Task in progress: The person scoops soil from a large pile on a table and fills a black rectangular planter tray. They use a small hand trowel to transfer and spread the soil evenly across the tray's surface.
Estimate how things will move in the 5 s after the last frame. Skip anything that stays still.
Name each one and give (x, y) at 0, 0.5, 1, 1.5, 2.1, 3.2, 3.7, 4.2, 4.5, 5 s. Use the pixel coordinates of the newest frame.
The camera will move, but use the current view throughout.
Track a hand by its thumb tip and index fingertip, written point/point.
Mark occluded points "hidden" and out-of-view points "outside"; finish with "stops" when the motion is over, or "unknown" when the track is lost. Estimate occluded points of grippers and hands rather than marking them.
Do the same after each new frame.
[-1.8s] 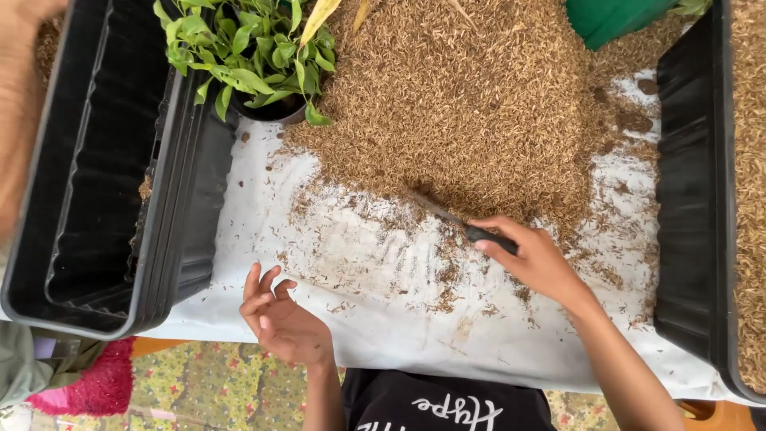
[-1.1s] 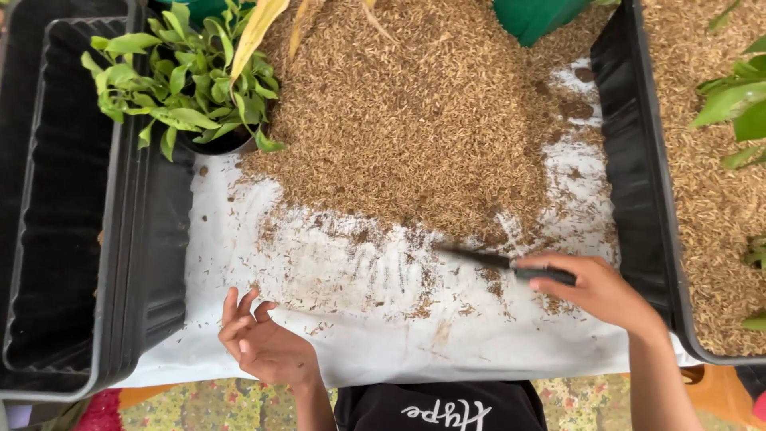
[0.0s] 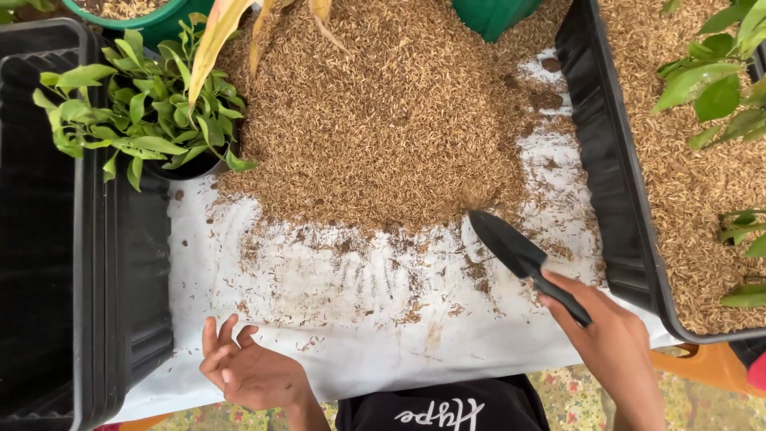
black hand trowel: (524, 261) (526, 199) (502, 87) (563, 170) (523, 141) (524, 167) stops
black rectangular planter tray: (38, 227) (38, 227) (38, 227) (38, 227) (38, 227) (22, 240) (20, 235) (19, 235) (21, 231) (26, 236)
left hand: (223, 369)/(231, 349) (242, 349)/(249, 331) (237, 359)/(244, 338) (230, 353)/(237, 331) (202, 348)/(216, 321) (95, 196)/(81, 188) (85, 189)/(75, 190) (87, 190)/(73, 194) (103, 203)/(80, 201) (95, 219)/(77, 209)
right hand: (549, 307)/(548, 275) (531, 236)/(535, 215) (533, 148)/(519, 113) (559, 230)/(567, 195) (528, 206)/(528, 168) (506, 293)/(501, 238) (508, 292)/(503, 235) (504, 290)/(497, 236) (469, 292)/(454, 252) (236, 266)/(222, 253)

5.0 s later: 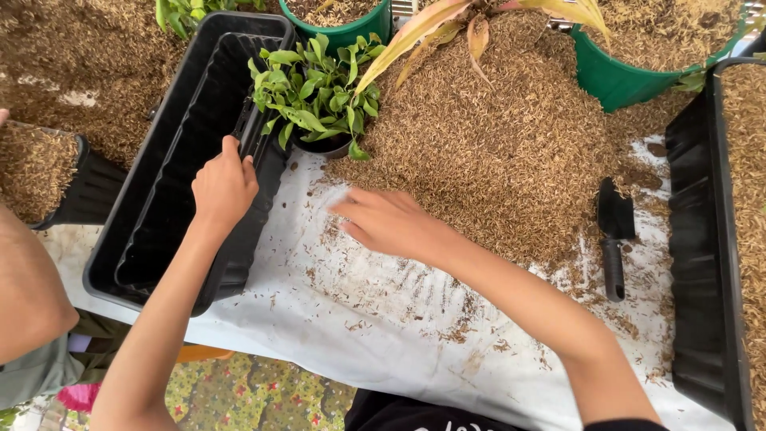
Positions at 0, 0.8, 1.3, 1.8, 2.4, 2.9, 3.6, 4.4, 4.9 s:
black rectangular planter tray: (189, 162) (189, 166) (187, 164) (185, 166) (181, 164) (183, 162) (172, 154) (166, 143) (191, 135)
left hand: (247, 162)/(237, 151) (225, 229)/(210, 218) (215, 221)/(204, 221) (218, 223)/(206, 226) (208, 218)/(199, 219) (236, 177)/(219, 169) (230, 160)/(210, 160) (224, 169)/(216, 152) (254, 180)/(260, 134)
right hand: (344, 228)/(334, 216) (227, 185)/(224, 178) (222, 183)/(216, 178) (229, 162)/(228, 156) (227, 159)/(219, 133) (239, 163)/(265, 138) (239, 150)/(272, 146) (245, 154)/(271, 143) (261, 177)/(277, 155)

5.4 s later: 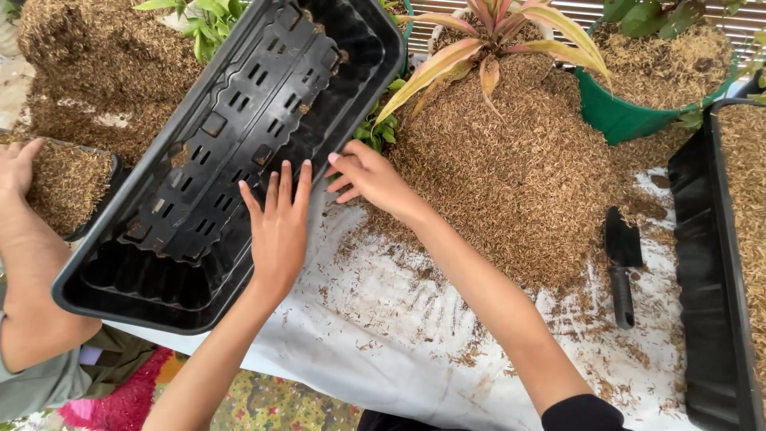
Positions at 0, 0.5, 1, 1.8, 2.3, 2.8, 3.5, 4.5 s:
black hand trowel: (621, 259) (621, 259) (621, 259) (621, 259) (621, 259) (621, 259) (621, 259) (641, 217)
black rectangular planter tray: (233, 156) (270, 164) (398, 140) (584, 189) (590, 276) (514, 316) (508, 340) (515, 334)
left hand: (284, 206)/(306, 163) (299, 217)/(346, 183) (391, 195)/(444, 185) (515, 245)/(589, 259) (502, 317)/(591, 338) (464, 370)/(542, 379) (470, 428)/(522, 394) (361, 314)/(378, 293)
right hand: (331, 160)/(329, 156) (373, 157)/(366, 159) (480, 170)/(470, 170) (623, 268)/(614, 258) (629, 354)/(628, 394) (597, 403)/outside (753, 411)/(733, 368) (635, 257)/(662, 238)

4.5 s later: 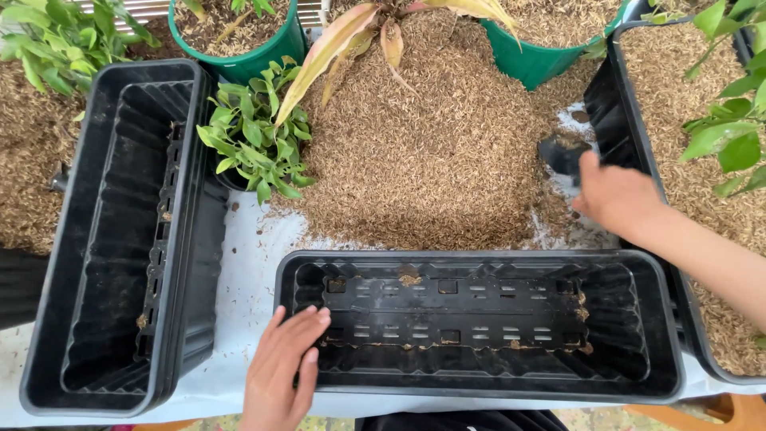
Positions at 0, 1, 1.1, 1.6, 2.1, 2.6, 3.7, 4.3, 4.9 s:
black hand trowel: (570, 160) (557, 287) (564, 282) (628, 278) (610, 184) (604, 208) (562, 164) (551, 148) (501, 137)
black rectangular planter tray: (476, 323) (469, 323) (471, 324) (469, 316) (463, 254) (461, 264) (459, 266) (462, 263) (466, 263)
left hand: (312, 350)/(327, 321) (288, 286)/(276, 256) (292, 282)/(277, 254) (290, 287)/(293, 278) (292, 238)/(293, 233) (290, 245)/(292, 239) (290, 247)/(285, 230) stops
right hand: (572, 202)/(592, 177) (599, 346)/(603, 318) (592, 338)/(602, 315) (616, 327)/(640, 321) (604, 242)/(628, 230) (601, 266)/(621, 255) (593, 208)/(608, 199) (586, 160)/(595, 155) (512, 141)/(508, 141)

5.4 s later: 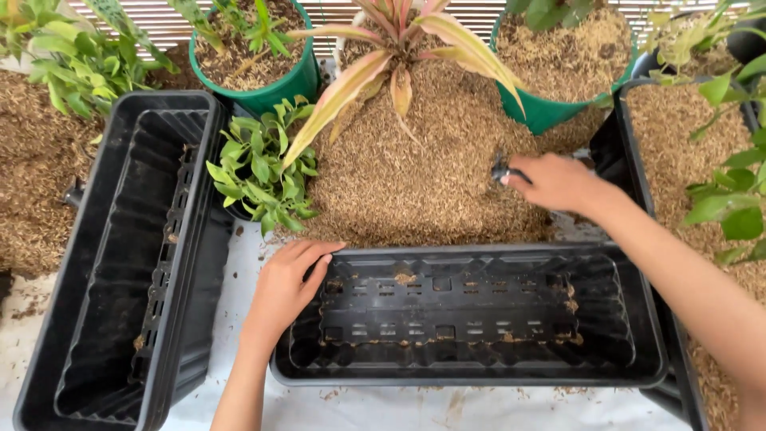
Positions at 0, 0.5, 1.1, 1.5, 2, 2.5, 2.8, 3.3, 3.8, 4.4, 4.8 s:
black hand trowel: (503, 172) (487, 178) (500, 181) (505, 180) (511, 175) (519, 168) (522, 167) (519, 173) (504, 194) (442, 270) (402, 307)
left hand: (329, 258)/(344, 247) (328, 254)/(344, 247) (338, 259)/(362, 250) (358, 256)/(399, 254) (359, 254)/(399, 255) (362, 255)/(399, 256) (359, 256)/(395, 256) (360, 255)/(387, 256) (357, 246)/(368, 244) (320, 215)/(334, 214) (321, 222)/(337, 221)
right hand: (507, 182)/(512, 181) (480, 182)/(488, 188) (489, 184)/(497, 191) (494, 181)/(505, 190) (503, 175)/(511, 185) (509, 168)/(516, 173) (512, 170)/(520, 173) (512, 174)/(516, 177) (495, 193)/(503, 198) (453, 274)/(461, 262) (413, 308)/(412, 296)

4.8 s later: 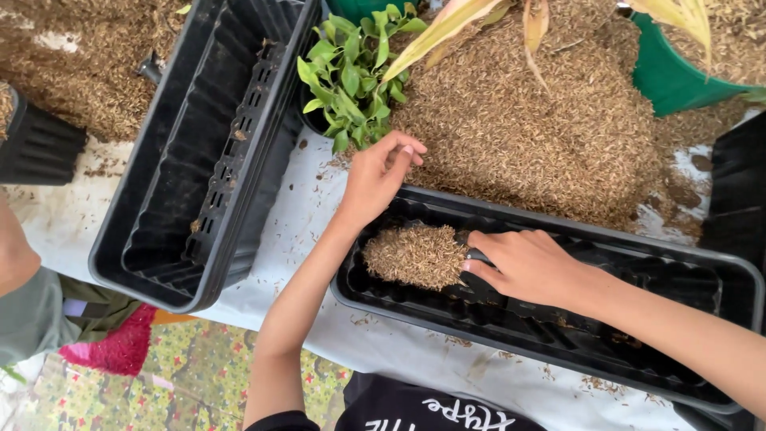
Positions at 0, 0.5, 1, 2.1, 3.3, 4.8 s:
black hand trowel: (461, 259) (444, 251) (433, 252) (435, 255) (644, 103) (655, 108)
left hand: (406, 150)/(423, 153) (407, 151)/(422, 153) (409, 153)/(423, 155) (418, 162)/(430, 165) (429, 175)/(432, 179) (430, 172)/(434, 177)
right hand: (475, 262)/(473, 252) (458, 257)/(467, 246) (470, 254)/(480, 249) (459, 260)/(480, 268) (658, 134)/(701, 133) (676, 111)/(736, 134)

